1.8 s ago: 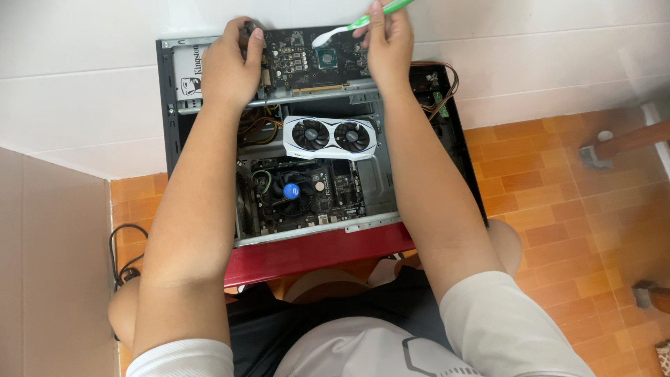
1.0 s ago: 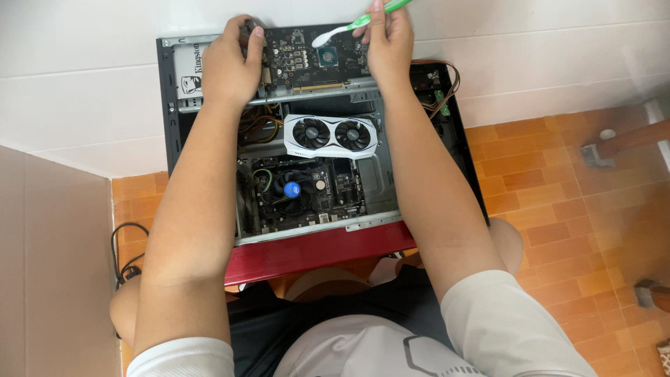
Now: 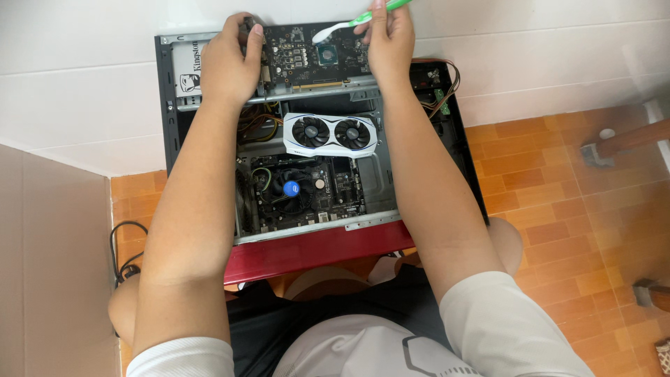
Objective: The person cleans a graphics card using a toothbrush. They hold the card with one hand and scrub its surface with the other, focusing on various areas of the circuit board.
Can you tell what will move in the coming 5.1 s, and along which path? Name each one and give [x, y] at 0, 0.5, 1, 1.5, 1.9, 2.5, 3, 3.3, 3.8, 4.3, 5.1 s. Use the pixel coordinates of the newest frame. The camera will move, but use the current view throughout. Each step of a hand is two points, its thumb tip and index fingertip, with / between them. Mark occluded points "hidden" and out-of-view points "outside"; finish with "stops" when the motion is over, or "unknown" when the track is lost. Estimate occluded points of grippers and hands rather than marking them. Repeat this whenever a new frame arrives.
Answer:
green and white toothbrush: [363, 19] [380, 11] [376, 18] [371, 20] [372, 17] [359, 22] [364, 20] [383, 21] [390, 17] [391, 20] [389, 27]
right hand: [381, 2]/[370, 10] [401, 1]/[388, 5] [397, 1]/[384, 13] [393, 1]/[377, 13] [395, 2]/[380, 12] [379, 2]/[365, 14] [386, 1]/[370, 12] [409, 2]/[393, 15] [413, 3]/[396, 4] [416, 3]/[398, 5] [412, 3]/[395, 13]

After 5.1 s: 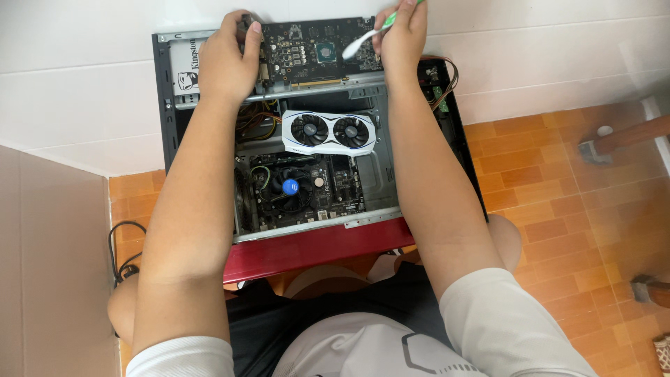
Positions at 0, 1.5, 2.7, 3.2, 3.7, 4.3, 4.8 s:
green and white toothbrush: [387, 23] [397, 29] [395, 37] [399, 31] [408, 24] [409, 20] [416, 18]
right hand: outside/[394, 9] outside outside [423, 8]/outside [437, 5]/outside outside [442, 9]/[439, 3]

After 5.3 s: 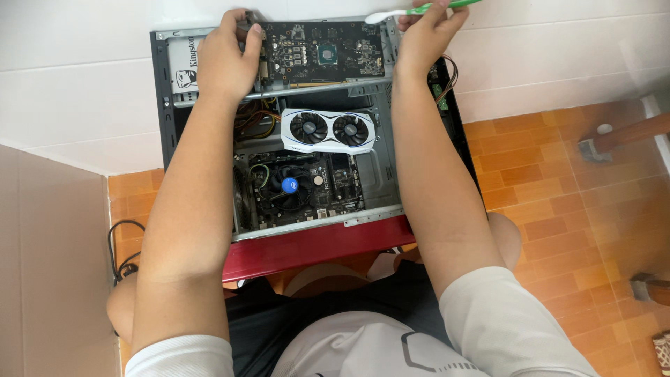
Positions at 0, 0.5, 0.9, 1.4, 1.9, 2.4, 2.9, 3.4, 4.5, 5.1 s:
green and white toothbrush: [421, 9] [414, 12] [418, 15] [368, 13] [367, 12] [357, 7] [357, 16] [355, 22] [344, 20] [337, 17]
right hand: [446, 2]/outside [438, 0]/[433, 2] [444, 4]/outside outside outside outside outside outside outside [347, 5]/outside

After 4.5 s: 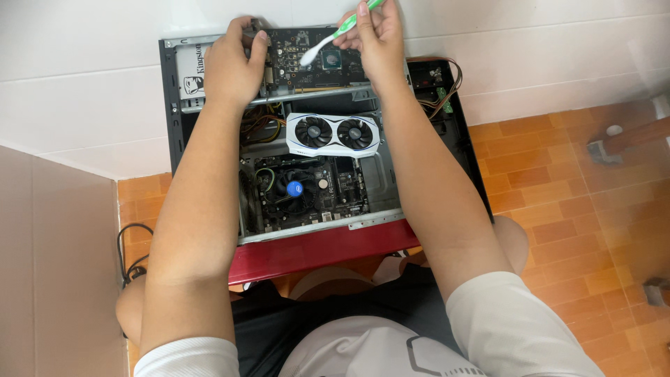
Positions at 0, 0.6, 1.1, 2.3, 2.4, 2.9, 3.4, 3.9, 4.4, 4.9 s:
green and white toothbrush: [347, 26] [340, 24] [338, 25] [337, 29] [334, 32] [336, 35] [332, 40] [331, 39] [329, 43] [343, 32]
right hand: [361, 6]/outside [350, 12]/[347, 7] [344, 17]/[347, 13] [344, 17]/[346, 19] [340, 23]/[343, 22] [342, 21]/[344, 21] [337, 27]/[337, 27] [335, 26]/[336, 26] [332, 29]/[332, 28] [349, 15]/[345, 16]

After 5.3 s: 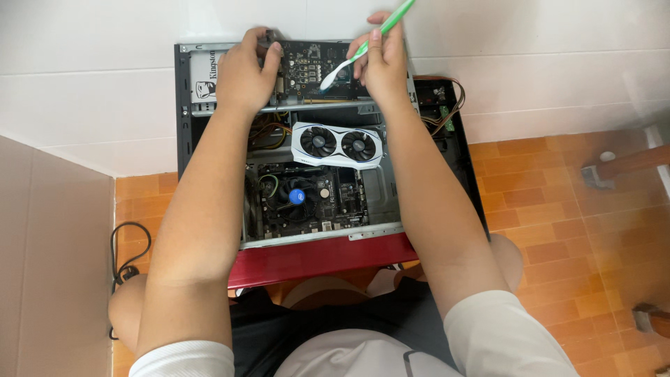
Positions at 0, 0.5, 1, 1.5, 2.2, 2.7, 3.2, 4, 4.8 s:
green and white toothbrush: [365, 46] [369, 41] [352, 53] [347, 55] [348, 50] [356, 39] [363, 39] [358, 39] [380, 36]
right hand: [376, 28]/[369, 23] [383, 23]/[383, 21] [361, 32]/[358, 35] [355, 32]/[350, 42] [362, 31]/[358, 38] [372, 26]/[371, 28] [380, 23]/[375, 28] [371, 27]/[367, 32] [403, 21]/[391, 28]

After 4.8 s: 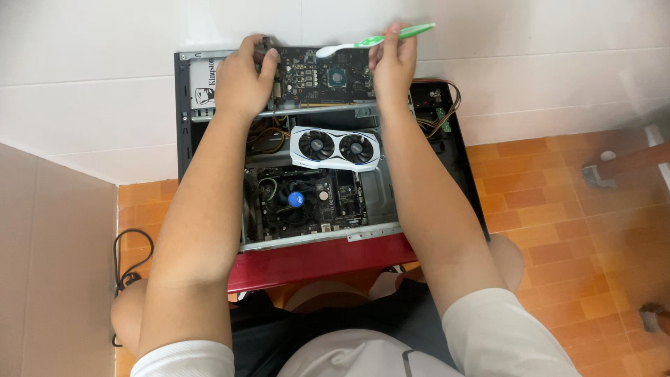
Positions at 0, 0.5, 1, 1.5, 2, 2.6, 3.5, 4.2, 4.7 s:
green and white toothbrush: [374, 40] [379, 41] [379, 39] [390, 40] [389, 40] [382, 47] [390, 35] [401, 39] [402, 39]
left hand: [272, 52]/[266, 41] [272, 51]/[267, 42] [271, 51]/[266, 41] [272, 51]/[266, 41] [271, 51]/[265, 40] [271, 51]/[265, 40] [269, 48]/[264, 39] [271, 58]/[270, 41] [257, 45]/[257, 21]
right hand: [395, 25]/[384, 32] [399, 26]/[388, 33] [404, 23]/[389, 34] [424, 26]/[401, 35] [417, 24]/[398, 34] [407, 24]/[387, 39] [423, 21]/[400, 30] [434, 22]/[414, 35] [439, 22]/[413, 32]

